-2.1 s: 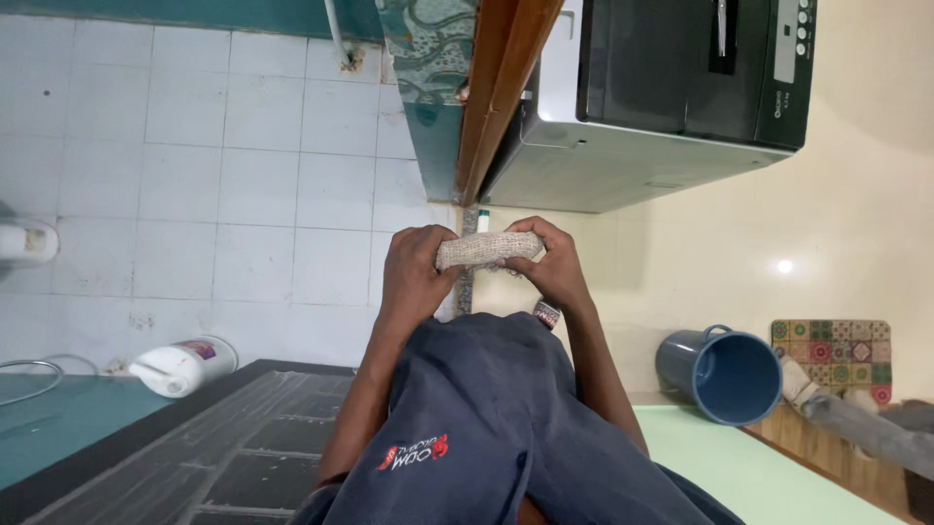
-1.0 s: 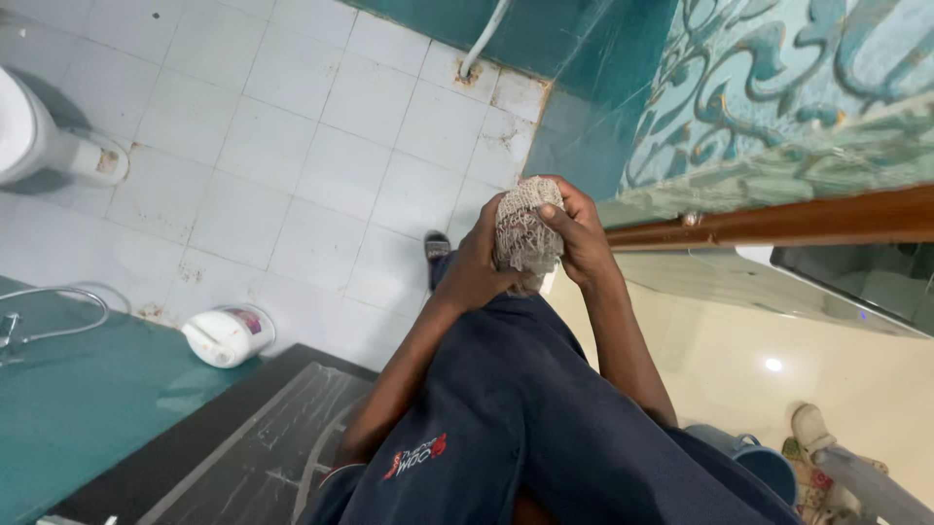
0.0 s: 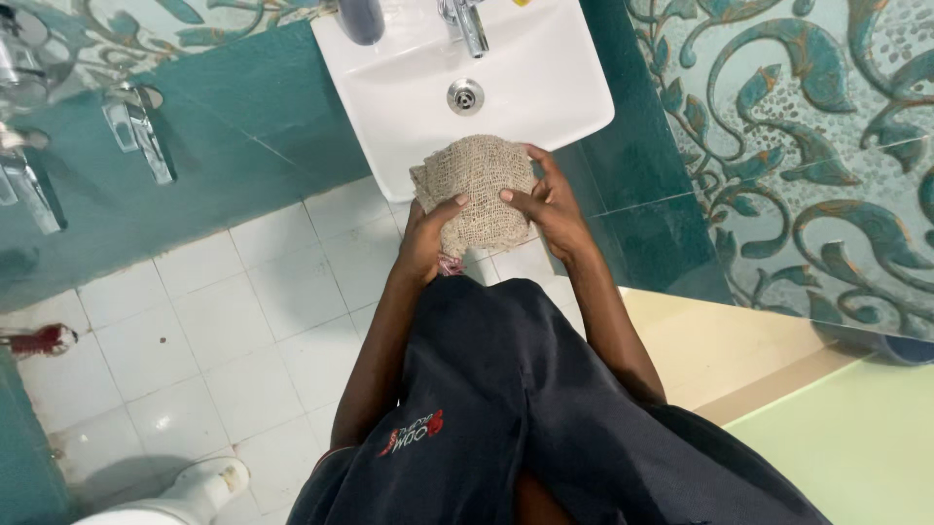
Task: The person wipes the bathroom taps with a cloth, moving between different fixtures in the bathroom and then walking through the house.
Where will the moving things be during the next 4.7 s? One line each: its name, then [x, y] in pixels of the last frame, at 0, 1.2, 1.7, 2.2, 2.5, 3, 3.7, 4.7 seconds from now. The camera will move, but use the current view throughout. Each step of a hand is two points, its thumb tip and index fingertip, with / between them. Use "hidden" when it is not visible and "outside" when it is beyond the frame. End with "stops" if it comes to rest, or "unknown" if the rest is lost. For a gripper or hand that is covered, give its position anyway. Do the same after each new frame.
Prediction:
beige woven cloth: [476, 193] outside outside outside [476, 33] [491, 21] [477, 47] [483, 57]
left hand: [463, 193]/[470, 171] outside outside outside outside [518, 36]/[462, 16] [496, 8]/[439, 3] [496, 17]/outside
right hand: [502, 198]/[521, 150] outside outside outside outside [501, 32]/outside [466, 27]/[470, 16] [474, 32]/[474, 23]

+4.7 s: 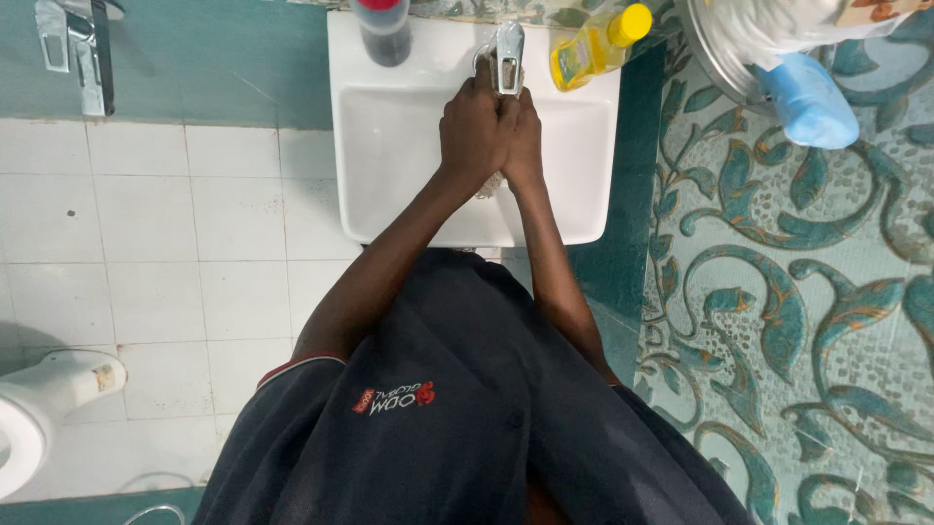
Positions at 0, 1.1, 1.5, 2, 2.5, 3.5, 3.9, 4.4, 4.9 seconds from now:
beige woven cloth: [490, 131] [487, 119] [490, 147] [347, 212] [90, 153] outside outside outside outside
left hand: [517, 103]/[476, 55] [506, 113]/[476, 59] [496, 164]/[472, 119] [364, 217]/[303, 198] [53, 142]/[7, 112] outside outside outside outside
right hand: [491, 102]/[496, 89] [482, 105]/[495, 99] [483, 156]/[498, 147] [363, 236]/[351, 164] [109, 153]/[114, 79] outside outside outside outside

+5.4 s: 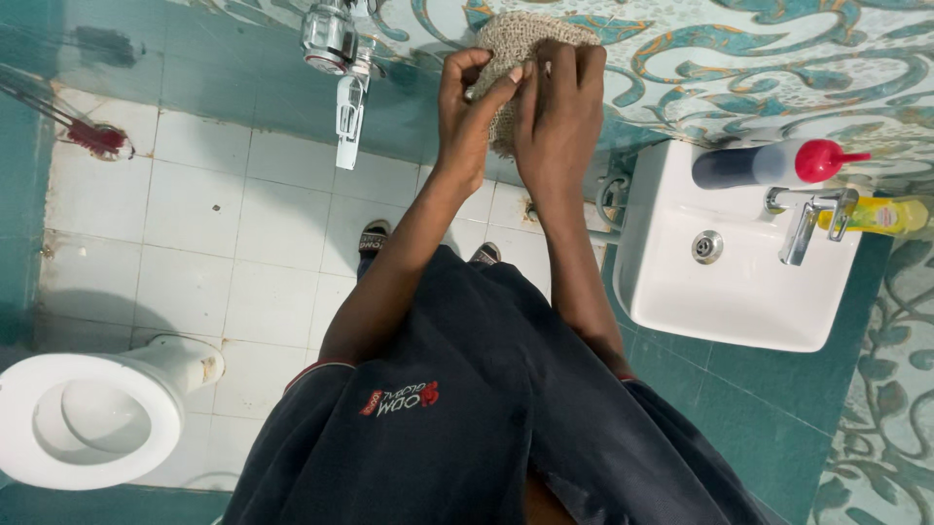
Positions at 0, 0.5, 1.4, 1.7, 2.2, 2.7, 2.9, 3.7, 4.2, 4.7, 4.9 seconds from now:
beige woven cloth: [518, 55] [508, 52] [518, 93] [478, 135] [476, 101] [477, 102] [475, 98] [472, 171] [473, 170] [468, 191] [471, 172]
left hand: [512, 78]/[491, 57] [513, 65]/[508, 55] [523, 130]/[485, 84] [481, 162]/[454, 129] [483, 114]/[483, 126] [488, 106]/[482, 124] [485, 104]/[482, 116] [474, 152]/[477, 154] [479, 139]/[481, 143] [468, 176]/[475, 180] [476, 143]/[479, 147]
right hand: [533, 67]/[541, 52] [527, 54]/[536, 44] [540, 125]/[556, 107] [498, 164]/[512, 146] [495, 120]/[497, 126] [499, 117]/[494, 124] [498, 118]/[493, 122] [488, 150]/[483, 142] [491, 145]/[487, 139] [474, 176]/[477, 176] [489, 146]/[487, 142]

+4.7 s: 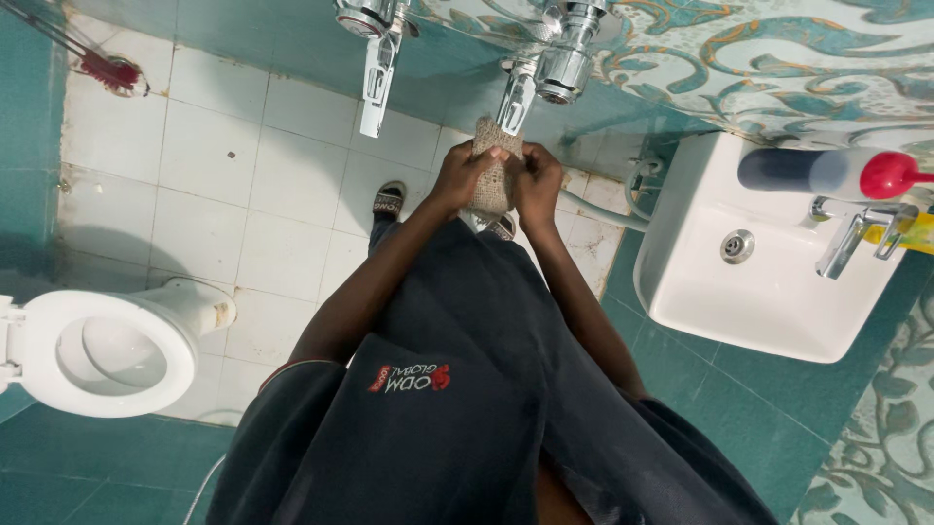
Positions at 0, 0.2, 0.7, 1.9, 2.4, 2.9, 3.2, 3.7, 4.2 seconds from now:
beige woven cloth: [495, 168] [500, 146] [501, 146] outside outside [364, 97] [350, 84] [386, 48] [382, 51]
left hand: [497, 151]/[503, 155] [508, 116]/[511, 119] [502, 123]/[503, 126] outside outside [387, 10]/[370, 15] [346, 95]/[318, 62] [395, 30]/[392, 39] [383, 55]/[381, 61]
right hand: [504, 153]/[506, 153] [522, 121]/[520, 116] [520, 130]/[517, 125] outside outside [403, 45]/[418, 7] [359, 117]/[374, 86] [400, 47]/[404, 47] [387, 69]/[408, 47]

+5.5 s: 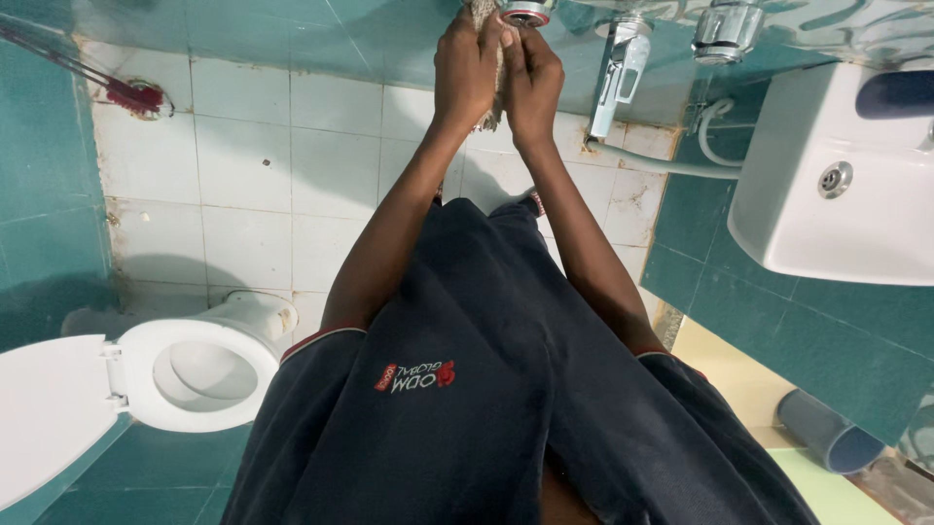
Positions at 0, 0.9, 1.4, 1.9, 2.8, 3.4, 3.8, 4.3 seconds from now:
beige woven cloth: [493, 58] [475, 115] [471, 123] [476, 128] [488, 109] [490, 44] [481, 46] [489, 53]
left hand: [496, 22]/[494, 25] [476, 88]/[477, 82] [473, 93]/[476, 96] [475, 105]/[463, 118] [484, 4]/[482, 18] [487, 36]/[464, 20] outside/[482, 18] [496, 71]/[472, 45]
right hand: [508, 42]/[502, 40] [492, 98]/[496, 82] [487, 106]/[490, 99] [486, 114]/[494, 105] [508, 25]/[510, 33] [490, 54]/[517, 37] [486, 18]/[503, 25] [493, 82]/[508, 43]

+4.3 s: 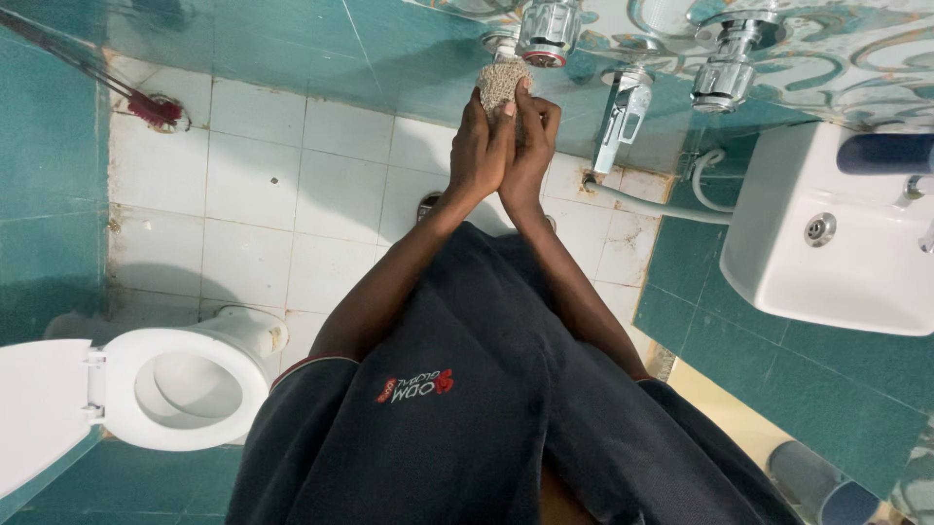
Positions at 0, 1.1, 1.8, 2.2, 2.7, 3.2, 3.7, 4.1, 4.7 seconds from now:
beige woven cloth: [502, 88] [505, 72] [493, 156] [617, 128] [632, 89] [625, 129] [628, 93] [771, 132] [742, 45]
left hand: [508, 104]/[486, 80] [513, 61]/[496, 45] [506, 169]/[472, 146] [626, 152]/[587, 115] [639, 103]/[611, 94] [632, 144]/[604, 149] [642, 109]/[607, 106] [740, 161]/[719, 110] [735, 56]/[697, 40]
right hand: [504, 113]/[520, 80] [519, 82]/[524, 65] [505, 173]/[514, 146] [624, 161]/[646, 128] [642, 107]/[650, 94] [628, 148]/[631, 140] [641, 109]/[646, 102] [768, 162]/[793, 150] [770, 50]/[772, 52]

